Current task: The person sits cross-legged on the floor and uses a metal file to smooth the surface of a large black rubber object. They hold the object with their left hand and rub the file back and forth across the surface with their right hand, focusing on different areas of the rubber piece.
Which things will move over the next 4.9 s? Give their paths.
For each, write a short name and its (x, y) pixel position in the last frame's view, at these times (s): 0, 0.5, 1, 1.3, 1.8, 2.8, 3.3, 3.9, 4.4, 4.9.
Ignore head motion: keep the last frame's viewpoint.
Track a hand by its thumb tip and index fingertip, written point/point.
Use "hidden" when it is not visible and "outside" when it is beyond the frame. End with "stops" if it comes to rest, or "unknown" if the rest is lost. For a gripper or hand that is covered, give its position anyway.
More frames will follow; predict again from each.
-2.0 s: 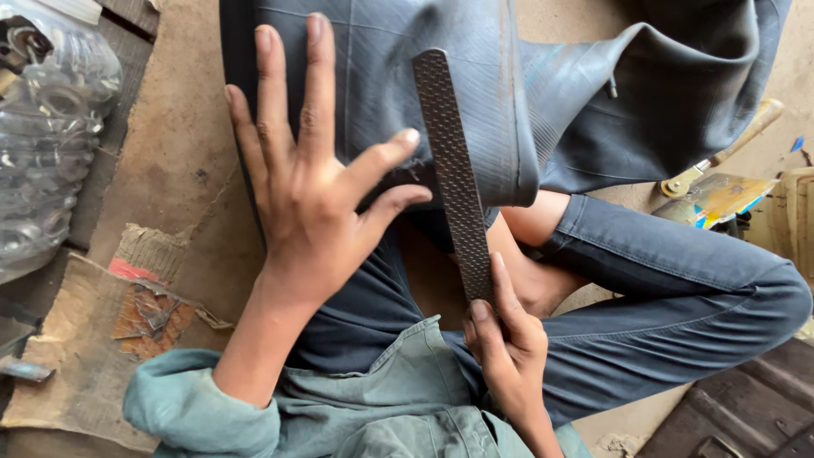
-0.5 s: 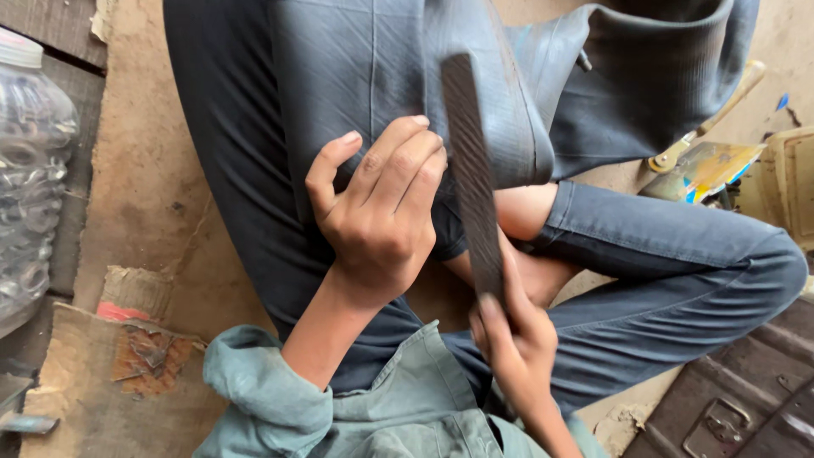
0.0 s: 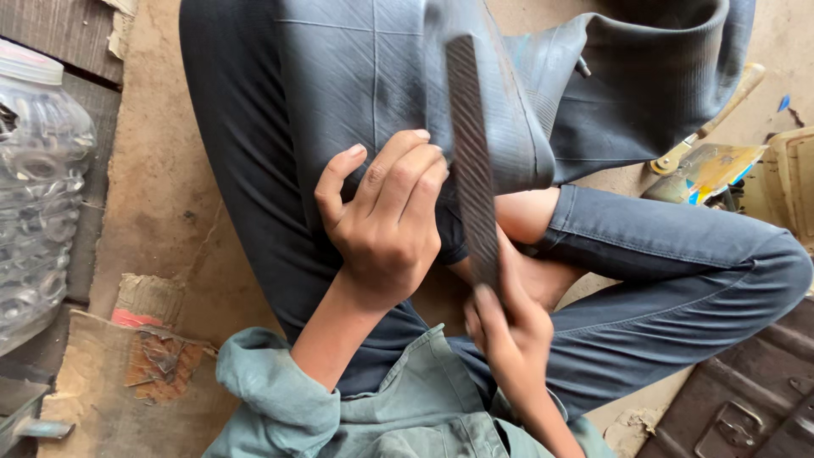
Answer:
flat metal rasp file: (474, 178) (464, 190) (456, 218) (475, 116) (464, 117) (472, 238) (477, 250) (455, 214) (468, 239) (474, 238)
black rubber inner tube: (515, 89) (519, 85) (522, 88) (538, 74) (544, 85) (559, 49) (565, 47) (559, 50) (559, 60) (558, 57)
left hand: (427, 170)/(439, 165) (421, 176)/(439, 171) (421, 181)/(433, 174) (429, 182)/(442, 175) (431, 193)/(443, 186) (444, 193)/(455, 180) (445, 189)/(453, 181) (440, 191)/(451, 184) (447, 196)/(454, 194) (445, 197)/(454, 190)
right hand: (480, 285)/(501, 227) (466, 290)/(492, 231) (468, 303)/(486, 248) (477, 267)/(498, 210) (468, 248)/(487, 192) (476, 293)/(488, 241) (485, 304)/(499, 253) (464, 280)/(475, 228) (476, 293)/(485, 242) (481, 302)/(483, 248)

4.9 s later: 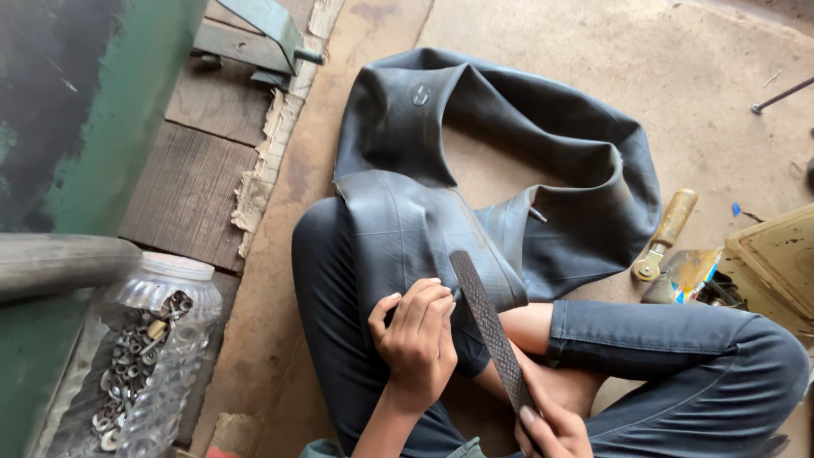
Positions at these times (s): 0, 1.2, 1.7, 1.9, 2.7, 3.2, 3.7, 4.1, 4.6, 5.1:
flat metal rasp file: (496, 341) (479, 327) (483, 331) (459, 265) (503, 295) (488, 271) (496, 292) (522, 361) (531, 345) (481, 277)
black rubber inner tube: (493, 206) (497, 207) (496, 203) (500, 213) (501, 209) (501, 215) (510, 216) (502, 217) (496, 218) (495, 207)
left hand: (446, 306)/(450, 299) (449, 305)/(452, 298) (451, 306)/(452, 300) (451, 308)/(453, 300) (455, 305)/(456, 299) (453, 306)/(453, 299) (434, 320)/(383, 307) (444, 320)/(417, 308) (452, 320)/(450, 291) (451, 312)/(447, 283)
right hand: (515, 400)/(508, 350) (498, 383)/(498, 334) (512, 399)/(511, 350) (481, 357)/(486, 312) (524, 378)/(526, 325) (512, 359)/(512, 312) (515, 383)/(518, 330) (547, 447)/(550, 397) (558, 441)/(566, 390) (504, 378)/(513, 324)

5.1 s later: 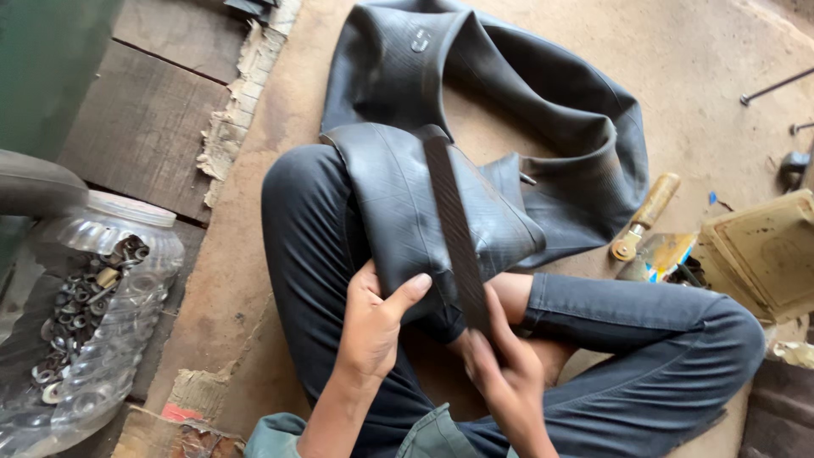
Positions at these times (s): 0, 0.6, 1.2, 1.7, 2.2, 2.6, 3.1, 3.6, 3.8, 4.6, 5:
flat metal rasp file: (458, 244) (469, 300) (450, 278) (456, 278) (456, 292) (510, 273) (526, 317) (577, 341) (573, 354) (551, 276) (544, 310)
black rubber inner tube: (483, 168) (478, 169) (470, 165) (476, 170) (472, 159) (482, 176) (485, 182) (481, 177) (485, 180) (472, 161) (457, 159)
left hand: (428, 276)/(425, 247) (431, 274)/(428, 246) (429, 269)/(428, 246) (429, 271)/(429, 246) (426, 273)/(425, 246) (446, 266)/(403, 246) (463, 264)/(454, 243) (516, 286)/(510, 263) (498, 259)/(501, 264) (507, 263)/(521, 262) (513, 281)/(518, 267)
right hand: (473, 346)/(486, 293) (470, 358)/(480, 307) (466, 355)/(474, 305) (467, 357)/(475, 308) (469, 359)/(482, 309) (515, 360)/(530, 311) (520, 398)/(541, 354) (553, 429)/(581, 388) (554, 440)/(581, 397) (529, 343)/(556, 309) (517, 390)/(552, 350)

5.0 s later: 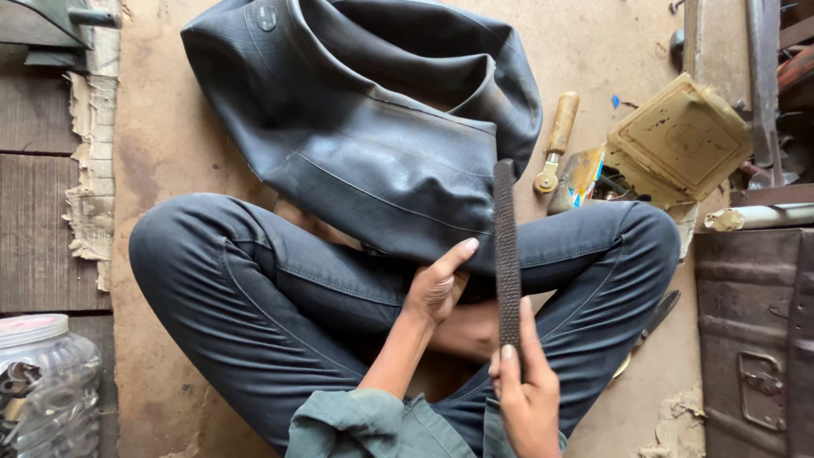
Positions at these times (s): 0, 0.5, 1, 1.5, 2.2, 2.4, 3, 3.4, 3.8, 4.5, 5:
flat metal rasp file: (507, 265) (508, 243) (501, 240) (491, 204) (522, 235) (491, 252) (494, 244) (503, 273) (521, 214) (500, 287) (495, 279)
black rubber inner tube: (375, 140) (383, 131) (388, 124) (379, 125) (385, 127) (377, 119) (378, 123) (386, 126) (393, 128) (389, 125) (377, 121)
left hand: (471, 244)/(472, 227) (474, 247)/(478, 235) (464, 254)/(473, 246) (458, 249)/(469, 245) (465, 253)/(469, 237) (463, 249)/(471, 239) (464, 249)/(473, 243) (471, 251)/(472, 236) (470, 254)/(475, 238) stops
right hand: (503, 349)/(525, 299) (501, 334)/(525, 285) (494, 330)/(514, 281) (484, 284)/(501, 241) (497, 318)/(524, 280) (480, 325)/(505, 278) (483, 314)/(501, 265) (493, 355)/(512, 304) (511, 299)/(528, 250) (496, 367)/(515, 318) (495, 364)/(512, 314)

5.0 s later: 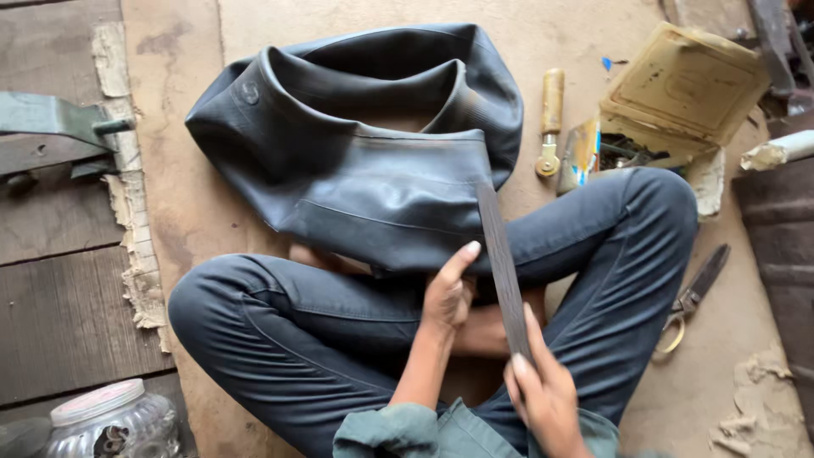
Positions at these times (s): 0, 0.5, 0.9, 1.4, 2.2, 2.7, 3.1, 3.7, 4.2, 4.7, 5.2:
flat metal rasp file: (505, 277) (498, 236) (496, 187) (499, 191) (518, 226) (509, 233) (517, 276) (519, 268) (516, 196) (507, 214) (528, 288)
black rubber inner tube: (366, 153) (376, 159) (373, 161) (375, 164) (376, 164) (370, 164) (371, 165) (363, 167) (380, 175) stops
left hand: (478, 250)/(484, 245) (473, 246)/(480, 232) (471, 246)/(482, 235) (472, 247)/(487, 238) (476, 250)/(488, 236) (478, 250)/(485, 233) (475, 250)/(487, 235) (475, 252)/(487, 236) (486, 262)/(494, 241) (485, 257)/(495, 236) (485, 246)/(493, 227)
right hand: (519, 362)/(529, 309) (509, 315)/(521, 261) (504, 262)/(520, 215) (511, 260)/(523, 211) (529, 303)/(538, 259) (517, 305)/(527, 265) (528, 350)/(536, 310) (532, 348)/(540, 307) (524, 260)/(532, 222) (515, 276)/(524, 237) (542, 365)/(549, 324)

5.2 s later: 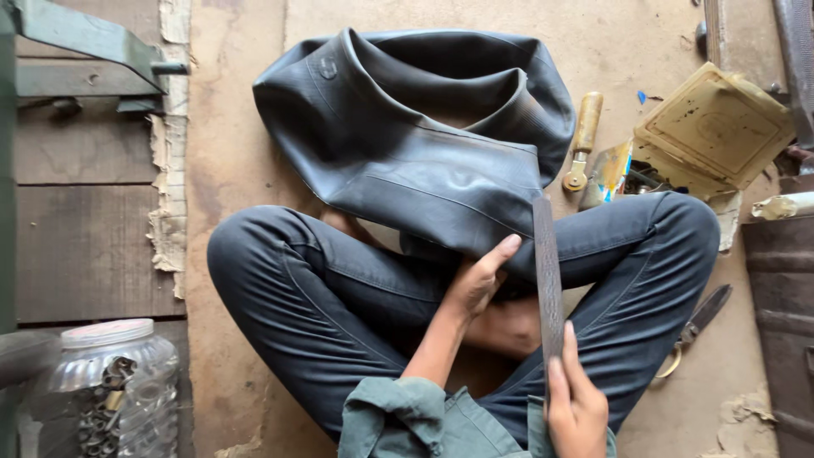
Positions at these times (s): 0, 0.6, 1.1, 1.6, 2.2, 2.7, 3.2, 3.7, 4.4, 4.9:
flat metal rasp file: (549, 286) (541, 296) (538, 259) (546, 206) (551, 209) (562, 237) (574, 285) (551, 211) (548, 213) (543, 199)
black rubber inner tube: (420, 150) (421, 142) (418, 141) (428, 141) (430, 148) (438, 144) (435, 135) (429, 143) (416, 145) (417, 147)
left hand: (514, 240)/(522, 224) (511, 247)/(518, 232) (506, 246)/(513, 233) (513, 245)/(518, 228) (511, 251)/(513, 234) (516, 253)/(521, 243) (516, 239)/(511, 220) (515, 248)/(517, 235) (516, 250)/(525, 241) (515, 245)/(526, 234)
right hand: (554, 362)/(565, 324) (542, 369)/(559, 329) (546, 337)/(554, 301) (547, 267)/(556, 235) (554, 278)/(567, 243) (563, 313)/(578, 276) (576, 369)/(595, 332) (536, 259)/(565, 218) (540, 270)/(565, 224) (531, 259)/(557, 216)

